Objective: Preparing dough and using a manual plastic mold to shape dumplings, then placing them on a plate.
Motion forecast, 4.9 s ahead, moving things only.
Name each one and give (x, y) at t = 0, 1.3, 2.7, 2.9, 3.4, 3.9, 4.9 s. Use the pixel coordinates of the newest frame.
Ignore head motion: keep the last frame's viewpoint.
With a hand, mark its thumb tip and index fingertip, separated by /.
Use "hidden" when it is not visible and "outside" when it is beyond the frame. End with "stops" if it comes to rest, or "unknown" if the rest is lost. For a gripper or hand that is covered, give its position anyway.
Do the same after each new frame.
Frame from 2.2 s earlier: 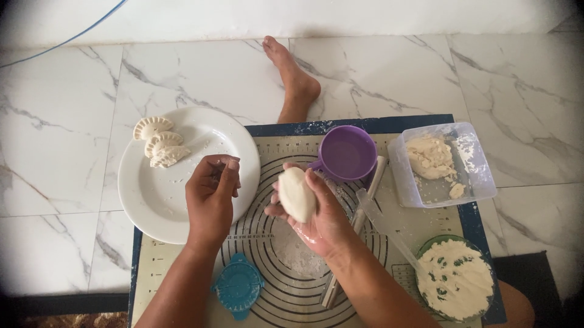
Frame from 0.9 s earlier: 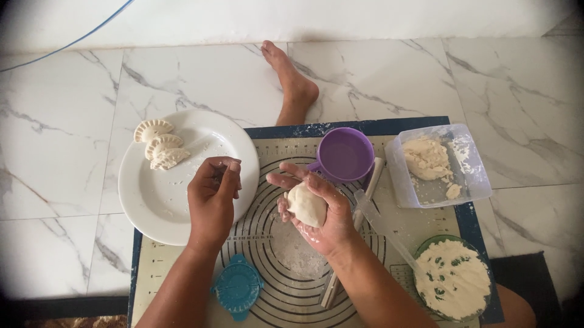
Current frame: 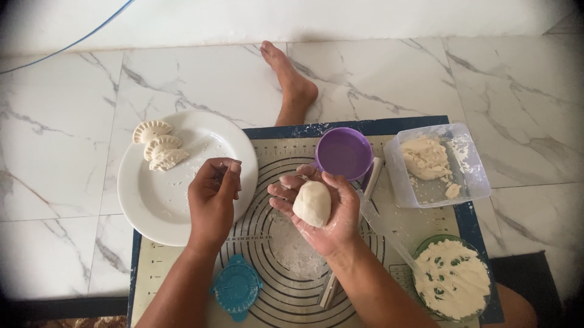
smooth white dough ball: (313, 203) (315, 208) (310, 223) (313, 231) (293, 203) (315, 221) (315, 223)
right hand: (330, 173)/(305, 168) (323, 180)/(298, 166) (309, 196)/(306, 185) (307, 200)/(308, 196) (303, 177)/(293, 171) (329, 172)/(310, 207) (315, 188)/(311, 205)

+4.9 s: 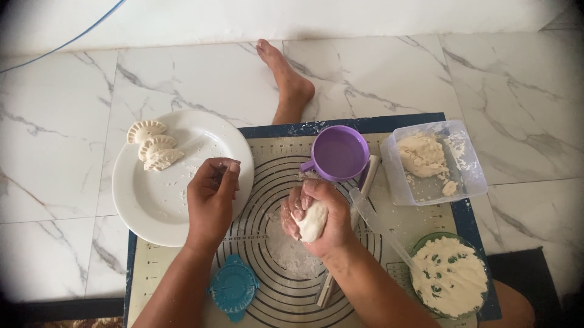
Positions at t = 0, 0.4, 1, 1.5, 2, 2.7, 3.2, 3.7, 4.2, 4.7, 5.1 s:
smooth white dough ball: (312, 221) (297, 195) (299, 197) (308, 206) (292, 199) (288, 195) (306, 221) (299, 197) (292, 194) (311, 215) (288, 189)
right hand: (312, 186)/(308, 204) (309, 170)/(281, 170) (318, 168)/(294, 173) (312, 173)/(298, 183) (305, 174)/(285, 164) (305, 167)/(285, 163) (317, 170)/(308, 205) (305, 173)/(289, 169) (311, 164)/(284, 159) (312, 182)/(304, 199) (299, 170)/(281, 165)

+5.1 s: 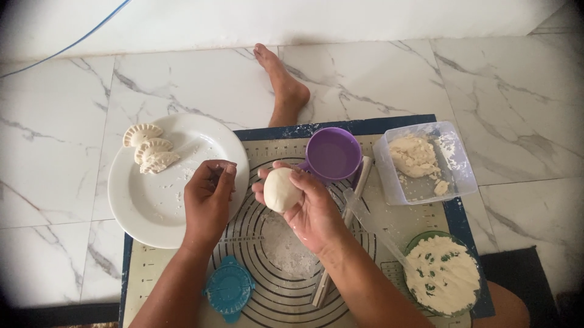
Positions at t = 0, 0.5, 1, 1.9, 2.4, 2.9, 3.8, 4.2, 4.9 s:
smooth white dough ball: (282, 190) (304, 210) (302, 214) (305, 213) (281, 201) (300, 219) (300, 215) (292, 212) (294, 206)
left hand: (229, 169)/(235, 167) (230, 171)/(236, 169) (230, 170)/(236, 168) (230, 171)/(236, 169) (229, 171)/(235, 170) (229, 171)/(235, 169) (233, 175)/(240, 173) (267, 203)/(265, 190) (269, 205)/(269, 203)
right hand: (292, 171)/(275, 166) (315, 172)/(299, 196) (309, 174)/(294, 199) (310, 174)/(299, 201) (295, 180)/(275, 176) (300, 185)/(297, 191) (307, 182)/(294, 181) (295, 179)/(287, 185) (303, 172)/(292, 176)

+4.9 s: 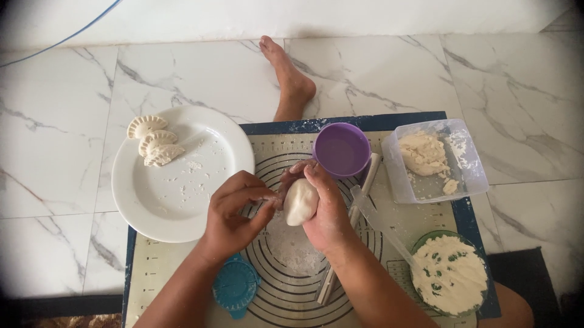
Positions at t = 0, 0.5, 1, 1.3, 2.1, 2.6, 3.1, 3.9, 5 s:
smooth white dough ball: (300, 201) (293, 205) (310, 217) (294, 195) (288, 199) (310, 204) (297, 225) (307, 218) (310, 198)
left hand: (276, 200)/(275, 197) (284, 205)/(260, 177) (236, 176)/(235, 166) (233, 176)/(234, 169) (231, 176)/(233, 170) (229, 173)/(233, 170) (230, 174)/(235, 167) (229, 174)/(234, 169) (271, 202)/(272, 177)
right hand: (310, 167)/(299, 171) (297, 187)/(281, 180) (309, 178)/(306, 200) (304, 167)/(289, 165) (301, 172)/(284, 173) (328, 161)/(304, 183) (303, 171)/(291, 200) (330, 163)/(309, 200) (337, 157)/(311, 164)

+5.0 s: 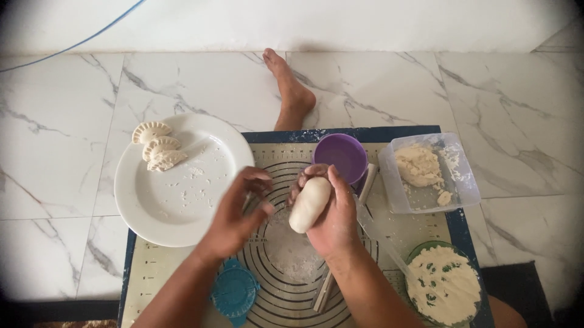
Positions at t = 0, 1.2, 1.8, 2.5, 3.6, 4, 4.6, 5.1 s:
smooth white dough ball: (309, 204) (282, 191) (282, 196) (308, 184) (314, 190) (322, 203) (315, 202) (320, 205)
small white dough piece: hidden hidden hidden (259, 183) (275, 193) stops
left hand: (271, 207)/(273, 183) (278, 206)/(274, 181) (278, 208)/(275, 188) (263, 187)/(263, 170) (276, 202)/(287, 179) (278, 203)/(286, 179) (276, 193)/(275, 171) (268, 189)/(268, 172)
right hand: (335, 165)/(310, 172) (276, 206)/(285, 177) (280, 207)/(280, 188) (313, 181)/(305, 165) (328, 169)/(299, 164) (327, 172)/(306, 186) (327, 174)/(302, 185) (333, 170)/(312, 190)

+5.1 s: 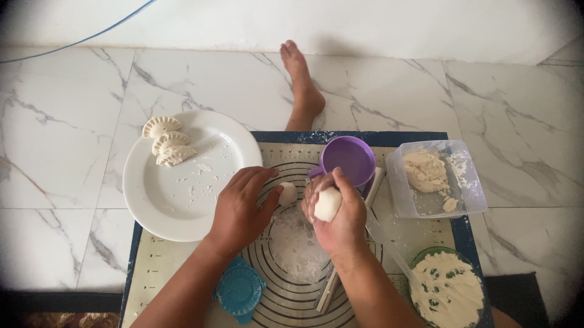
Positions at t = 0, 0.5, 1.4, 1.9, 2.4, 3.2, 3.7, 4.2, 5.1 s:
smooth white dough ball: (328, 204) (305, 183) (282, 191) (279, 185) (283, 185) (286, 186) (289, 184) (288, 187) (292, 192)
left hand: (275, 186)/(277, 170) (267, 179)/(280, 164) (284, 198)/(285, 176) (283, 197)/(278, 173) (283, 202)/(273, 173) (288, 201)/(277, 171) stops
right hand: (341, 170)/(320, 189) (288, 200)/(300, 162) (272, 210)/(283, 170) (283, 204)/(290, 170) (284, 204)/(290, 175) (282, 198)/(287, 180) (285, 195)/(288, 184) (287, 195)/(293, 186) (291, 190)/(294, 182)

